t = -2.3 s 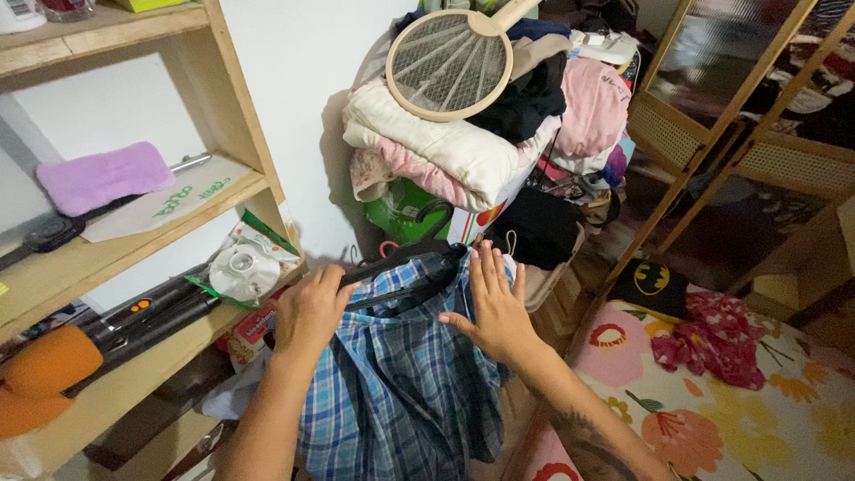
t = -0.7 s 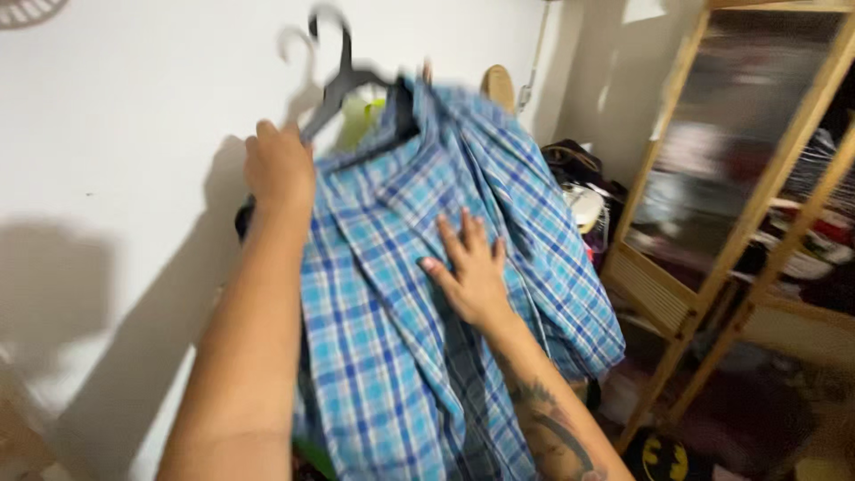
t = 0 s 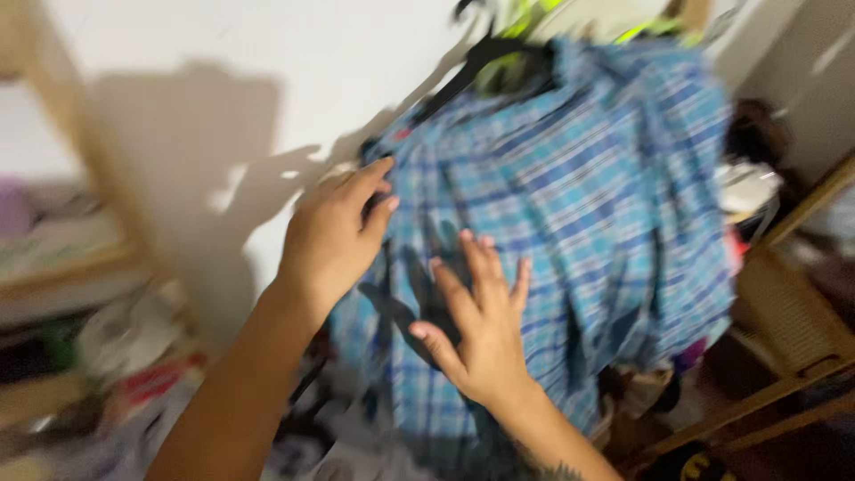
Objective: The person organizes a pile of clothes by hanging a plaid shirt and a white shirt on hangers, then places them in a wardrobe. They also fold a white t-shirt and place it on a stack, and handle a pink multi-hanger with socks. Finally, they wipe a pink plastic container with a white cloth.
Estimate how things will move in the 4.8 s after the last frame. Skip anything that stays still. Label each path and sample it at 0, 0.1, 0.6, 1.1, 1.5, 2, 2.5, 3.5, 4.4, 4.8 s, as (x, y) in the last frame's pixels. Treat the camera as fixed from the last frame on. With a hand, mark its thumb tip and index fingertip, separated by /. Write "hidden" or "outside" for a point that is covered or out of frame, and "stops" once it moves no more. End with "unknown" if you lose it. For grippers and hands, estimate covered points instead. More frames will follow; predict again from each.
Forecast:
blue plaid garment on black hanger: (548, 220) (536, 258) stops
bunch of white uniform shirts on black hangers: (341, 441) (341, 441) outside outside outside outside outside outside outside outside
left hand: (388, 204)/(386, 165) (322, 245)/(326, 203) (241, 419)/(247, 388) outside/(249, 445) (226, 480)/(231, 448) (253, 465)/(246, 456) (242, 455)/(234, 418) (266, 462)/(257, 429) outside (191, 469)/(94, 221)
right hand: (411, 327)/(438, 263) (366, 364)/(371, 315) (326, 424)/(349, 399) outside/(266, 466) (299, 406)/(313, 386) (239, 445)/(237, 436) (305, 352)/(310, 336) (241, 436)/(230, 422) outside/(331, 464) outside/(552, 442)

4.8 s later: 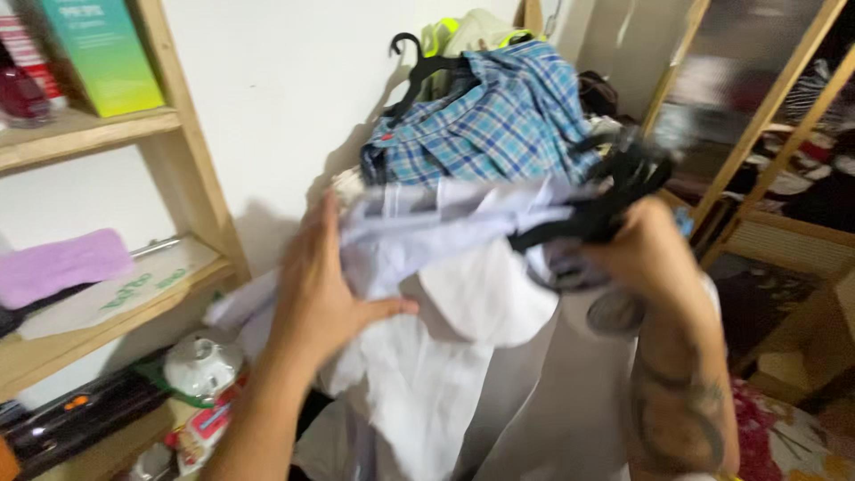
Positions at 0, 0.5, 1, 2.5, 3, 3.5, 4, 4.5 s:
blue plaid garment on black hanger: (488, 127) (488, 127) (488, 127) (503, 130) (598, 167) (716, 197) (749, 139) hidden
bunch of white uniform shirts on black hangers: (468, 327) (583, 183) (492, 144) (566, 212) (665, 254) (785, 293) (786, 248) (797, 203)
left hand: (412, 300)/(323, 188) (519, 168)/(466, 123) (407, 122)/(352, 121) (439, 114)/(426, 96) (776, 163)/(731, 126) (802, 227)/(793, 190) outside outside/(839, 127)
right hand: (575, 251)/(565, 212) (633, 40)/(641, 11) (454, 91)/(472, 54) (657, 134)/(681, 109) (786, 178)/(830, 140) (848, 223)/outside (844, 177)/outside outside

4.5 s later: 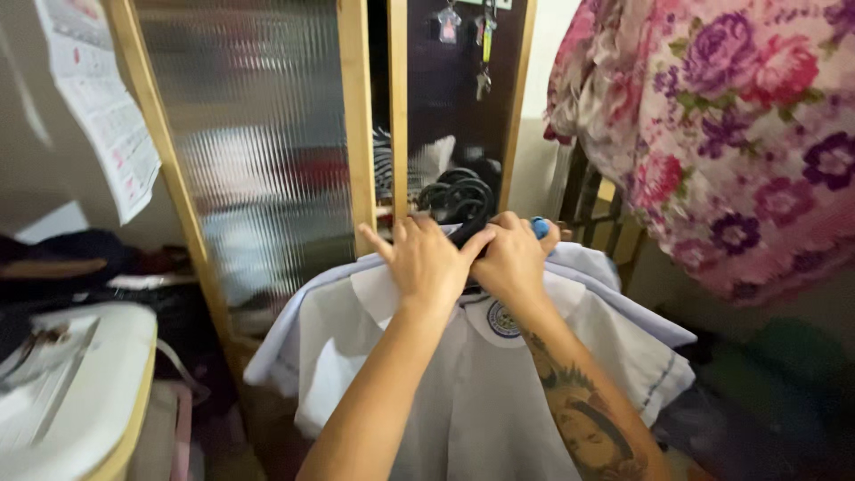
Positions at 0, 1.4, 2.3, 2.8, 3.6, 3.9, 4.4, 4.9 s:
bunch of white uniform shirts on black hangers: (468, 374) (506, 312) (426, 196) (447, 205) (470, 166) (461, 164) (461, 154) (467, 156)
left hand: (487, 236)/(436, 231) (518, 145)/(514, 139) (494, 57)/(474, 42) (520, 42)/(504, 38) (441, 29)/(422, 4) (448, 33)/(420, 4) (451, 75)/(423, 21) (440, 88)/(429, 38)
right hand: (475, 241)/(484, 239) (526, 114)/(522, 121) outside (519, 109)/(513, 93) (507, 33)/(508, 16) (483, 25)/(484, 13) (483, 31)/(484, 12) (476, 45)/(500, 12)

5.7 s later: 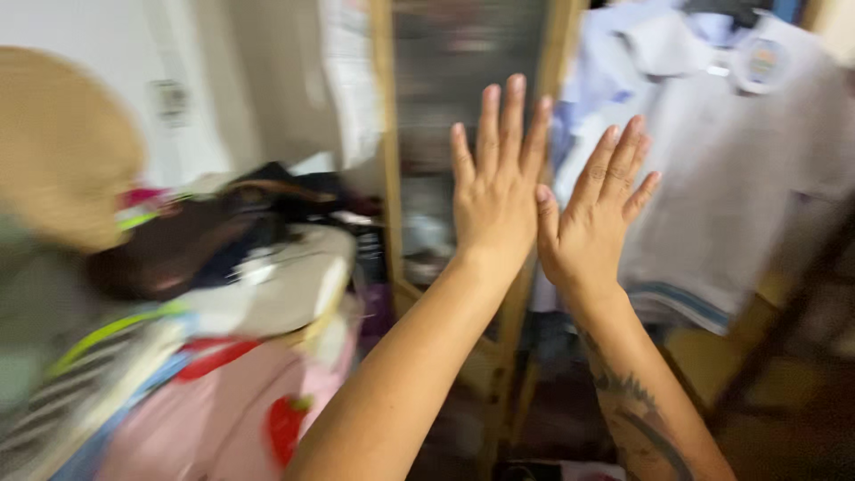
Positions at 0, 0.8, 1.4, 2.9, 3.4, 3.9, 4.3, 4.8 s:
beige mosquito swatter racket: hidden hidden hidden (230, 293) (156, 346) stops

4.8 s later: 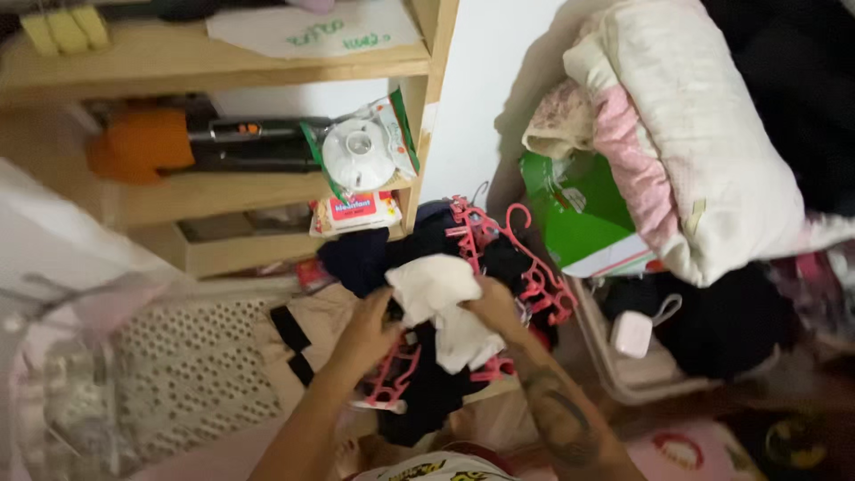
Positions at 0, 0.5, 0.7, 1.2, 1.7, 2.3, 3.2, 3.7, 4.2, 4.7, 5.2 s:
white t-shirt with purple and blue print: (444, 307) (494, 258) (511, 275) (570, 317) (751, 395) (733, 355) (797, 227) outside (755, 98) stops
pink clip hanger: (537, 274) (537, 274) (537, 274) (537, 274) (537, 274) (537, 274) (537, 274) (537, 274) (537, 274) (537, 274) (519, 248)
left hand: (401, 322)/(390, 283) (431, 240)/(451, 212) (547, 215)/(570, 216) (578, 85)/(633, 65) (744, 209)/(798, 214) (725, 307)/(703, 264) outside (813, 120)/(813, 34) (508, 255)/(516, 217) (433, 333)/(430, 324) (455, 298)/(457, 289)
right hand: (457, 302)/(466, 276) (530, 282)/(534, 273) (586, 275)/(643, 246) (694, 317)/(703, 298) outside/(826, 299) (830, 304)/(819, 267) outside outside (623, 283)/(620, 270) (487, 328)/(503, 312) (515, 275)/(536, 248)

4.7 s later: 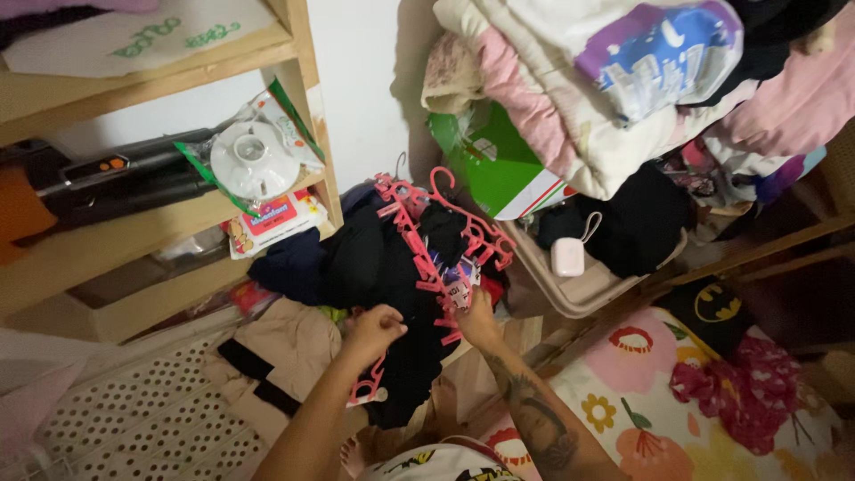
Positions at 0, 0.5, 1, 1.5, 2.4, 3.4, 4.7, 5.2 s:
pink clip hanger: (474, 230) (459, 217) (468, 217) (525, 174) (474, 252) (504, 259) (512, 261) (495, 348)
bunch of pink clip hangers: (421, 261) (421, 261) (429, 230) (446, 220) (399, 258) (391, 254) (377, 275) (375, 258)
left hand: (402, 327)/(396, 319) (413, 287)/(412, 277) (441, 287)/(427, 286) (467, 275)/(451, 270) (383, 265)/(384, 254) (373, 283)/(368, 275) (354, 303)/(354, 299) (374, 219)/(395, 236)
right hand: (453, 305)/(464, 285) (464, 246)/(477, 214) (475, 249)/(475, 243) (513, 218)/(510, 214) (481, 223)/(476, 227) (508, 207)/(503, 215) (525, 177)/(529, 186) (441, 269)/(434, 265)

